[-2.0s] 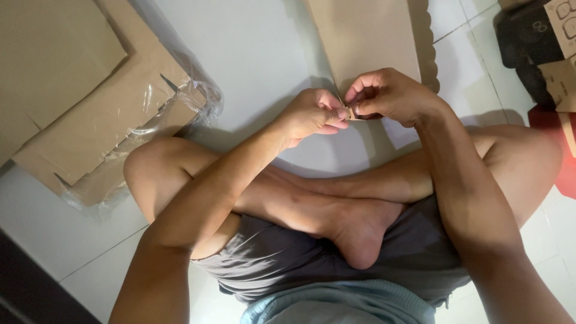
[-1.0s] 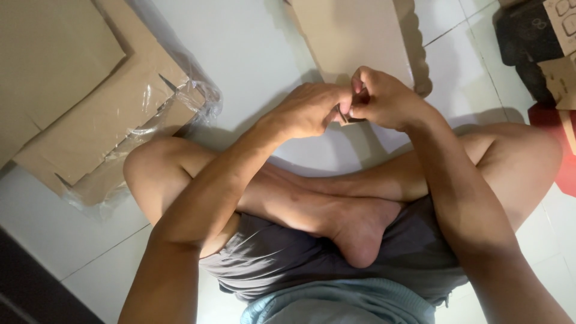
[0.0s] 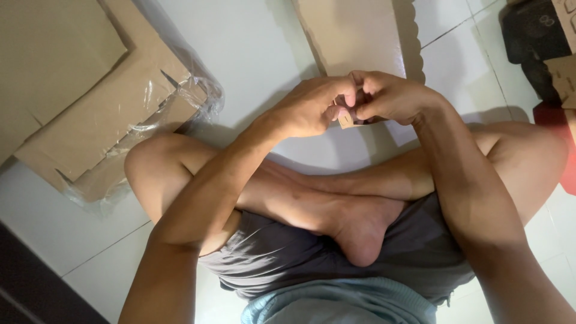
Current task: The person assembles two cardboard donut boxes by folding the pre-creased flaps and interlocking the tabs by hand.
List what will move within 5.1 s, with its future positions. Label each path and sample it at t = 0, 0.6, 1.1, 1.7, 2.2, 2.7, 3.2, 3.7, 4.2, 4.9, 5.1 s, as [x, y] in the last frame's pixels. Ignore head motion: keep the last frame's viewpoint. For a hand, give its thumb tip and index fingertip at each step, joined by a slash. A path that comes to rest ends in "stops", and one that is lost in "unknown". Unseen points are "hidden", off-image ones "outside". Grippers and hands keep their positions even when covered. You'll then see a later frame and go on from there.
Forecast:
brown cardboard donut box with scalloped lid: [356, 40] [361, 38] [352, 15] [323, 35] [327, 10] [336, 11] [335, 13] [306, 35] [328, 17] [346, 10] [321, 8]
left hand: [345, 107]/[351, 102] [341, 136]/[339, 118] [313, 93]/[283, 55] [198, 89]/[209, 63] [212, 17]/outside [322, 89]/[330, 85] [321, 77]/[325, 75] [336, 119]/[349, 121] [338, 84]/[319, 97] [364, 32]/[359, 44] [370, 64]/[371, 73]
right hand: [356, 118]/[353, 105] [389, 49]/[397, 48] [386, 75]/[400, 29] [398, 10]/[408, 22] [415, 45]/[435, 17] [368, 85]/[390, 61] [421, 66]/[486, 47] [381, 78]/[404, 45] [348, 77]/[343, 58] [409, 60]/[422, 49] [394, 60]/[417, 41]

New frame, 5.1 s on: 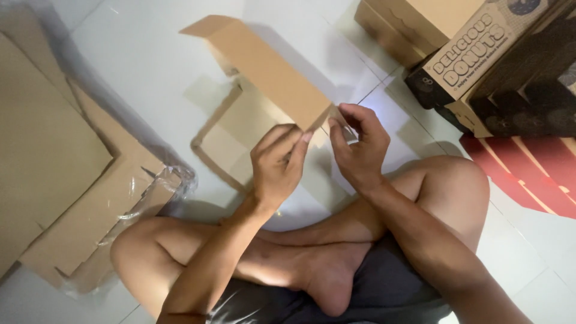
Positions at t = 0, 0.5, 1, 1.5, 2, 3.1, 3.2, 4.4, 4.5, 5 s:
brown cardboard donut box with scalloped lid: [265, 99] [268, 109] [269, 111] [267, 106] [270, 108] [272, 109] [273, 110] [275, 121] [281, 114] [265, 120]
left hand: [306, 131]/[310, 137] [312, 145]/[311, 150] [319, 133]/[321, 138] [299, 128]/[299, 123] [308, 134]/[310, 132] [313, 137]/[315, 136] [312, 135]/[315, 134] [324, 156]/[330, 147] [318, 140]/[322, 131] [249, 104]/[259, 95]
right hand: [333, 121]/[343, 106] [339, 130]/[348, 101] [327, 154]/[351, 112] [330, 143]/[338, 130] [325, 135]/[328, 128] [320, 132]/[325, 130] [321, 133]/[325, 131] [311, 146]/[332, 94] [326, 135]/[346, 83] [323, 163]/[332, 102]

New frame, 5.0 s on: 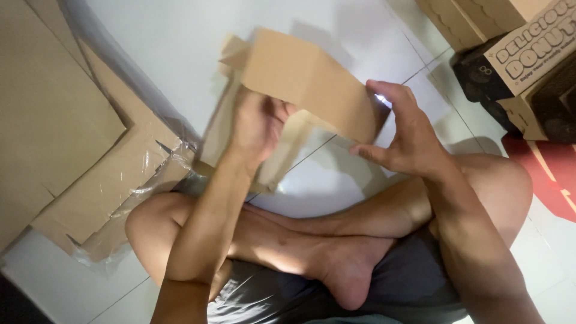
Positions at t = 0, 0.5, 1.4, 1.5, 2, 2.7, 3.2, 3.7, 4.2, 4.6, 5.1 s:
brown cardboard donut box with scalloped lid: [292, 99] [292, 57] [322, 58] [322, 57] [355, 55] [363, 57] [307, 68] [304, 66] [308, 68] stops
left hand: [276, 78]/[289, 68] [340, 105]/[345, 126] [333, 101]/[341, 123] [334, 101]/[341, 119] [358, 147]/[357, 96] [352, 130]/[353, 113] [342, 117]/[339, 102] [353, 130]/[347, 98] [350, 128]/[349, 110] [348, 126]/[346, 106] [346, 126]/[345, 105]
right hand: [352, 152]/[372, 84] [342, 140]/[365, 97] [365, 129]/[348, 134] [363, 128]/[348, 135] [366, 124]/[356, 124] [413, 111]/[404, 112] [371, 127]/[371, 123] [379, 112]/[371, 117] [372, 118]/[373, 131] [373, 119]/[371, 134] [365, 121]/[365, 133]

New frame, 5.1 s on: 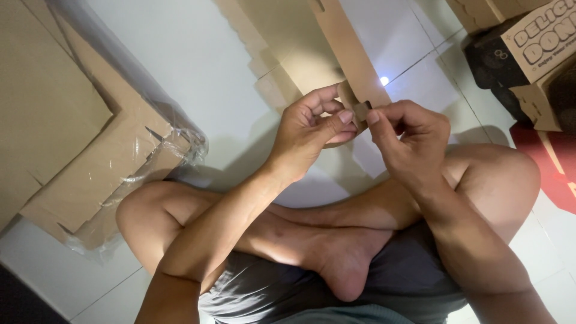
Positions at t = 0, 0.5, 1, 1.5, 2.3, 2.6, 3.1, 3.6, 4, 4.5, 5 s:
brown cardboard donut box with scalloped lid: [311, 52] [316, 54] [324, 59] [333, 61] [334, 62] [332, 65] [308, 81] [296, 92] [290, 79] [303, 118] [326, 117]
left hand: [351, 113]/[350, 91] [350, 118]/[348, 95] [350, 129]/[354, 97] [354, 138]/[358, 110] [345, 133]/[348, 118] [358, 141]/[357, 112] [278, 67]/[302, 55] [261, 57]/[271, 74] [336, 97]/[342, 115] [315, 95]/[317, 98] [348, 113]/[358, 115]
right hand: [371, 108]/[370, 122] [366, 120]/[369, 134] [379, 125]/[376, 135] [365, 127]/[367, 140] [353, 140]/[354, 139] [357, 133]/[378, 82] [378, 134]/[354, 106] [350, 137]/[324, 141] [351, 136]/[366, 106] [369, 114]/[383, 110] [357, 130]/[358, 129]

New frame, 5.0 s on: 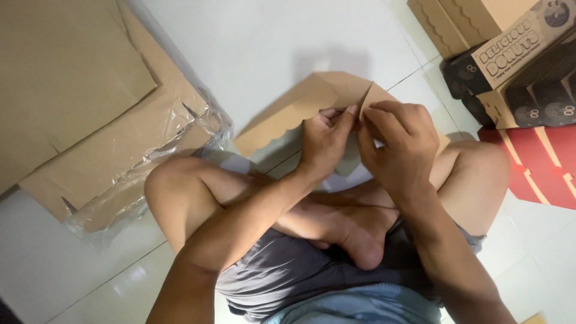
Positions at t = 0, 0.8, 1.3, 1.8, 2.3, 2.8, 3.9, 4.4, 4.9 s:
brown cardboard donut box with scalloped lid: [337, 108] [322, 140] [328, 132] [325, 132] [322, 133] [317, 129] [324, 130] [319, 112] [345, 92]
left hand: [353, 107]/[359, 111] [355, 116]/[356, 102] [359, 118]/[358, 108] [323, 138]/[323, 131] [317, 143]/[316, 137] [313, 140]/[312, 137] [321, 110]/[319, 113] [322, 87]/[320, 96] [305, 83]/[285, 56]
right hand: [363, 116]/[366, 113] [388, 107]/[395, 107] [405, 119]/[407, 123] [408, 125]/[412, 130] [402, 125]/[405, 132] [384, 131]/[395, 129] [371, 137]/[393, 123] [375, 119]/[388, 90] [385, 87]/[380, 77]

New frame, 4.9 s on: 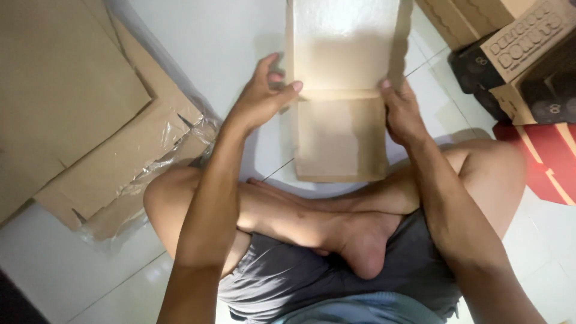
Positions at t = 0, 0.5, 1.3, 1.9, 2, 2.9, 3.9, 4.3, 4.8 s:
brown cardboard donut box with scalloped lid: [342, 90] [327, 95] [331, 81] [316, 77] [313, 81] [325, 87] [344, 105] stops
left hand: [297, 84]/[277, 56] [290, 95]/[284, 91] [290, 103]/[301, 83] [318, 123]/[314, 123] [315, 118]/[305, 122] [324, 118]/[315, 130] [338, 114]/[336, 127] stops
right hand: [385, 82]/[380, 71] [373, 80]/[404, 61] [348, 130]/[335, 119] [374, 122]/[354, 128] [379, 110]/[361, 117] [373, 98]/[371, 84] [355, 122]/[352, 130] [359, 125]/[357, 133] [358, 124]/[356, 134]

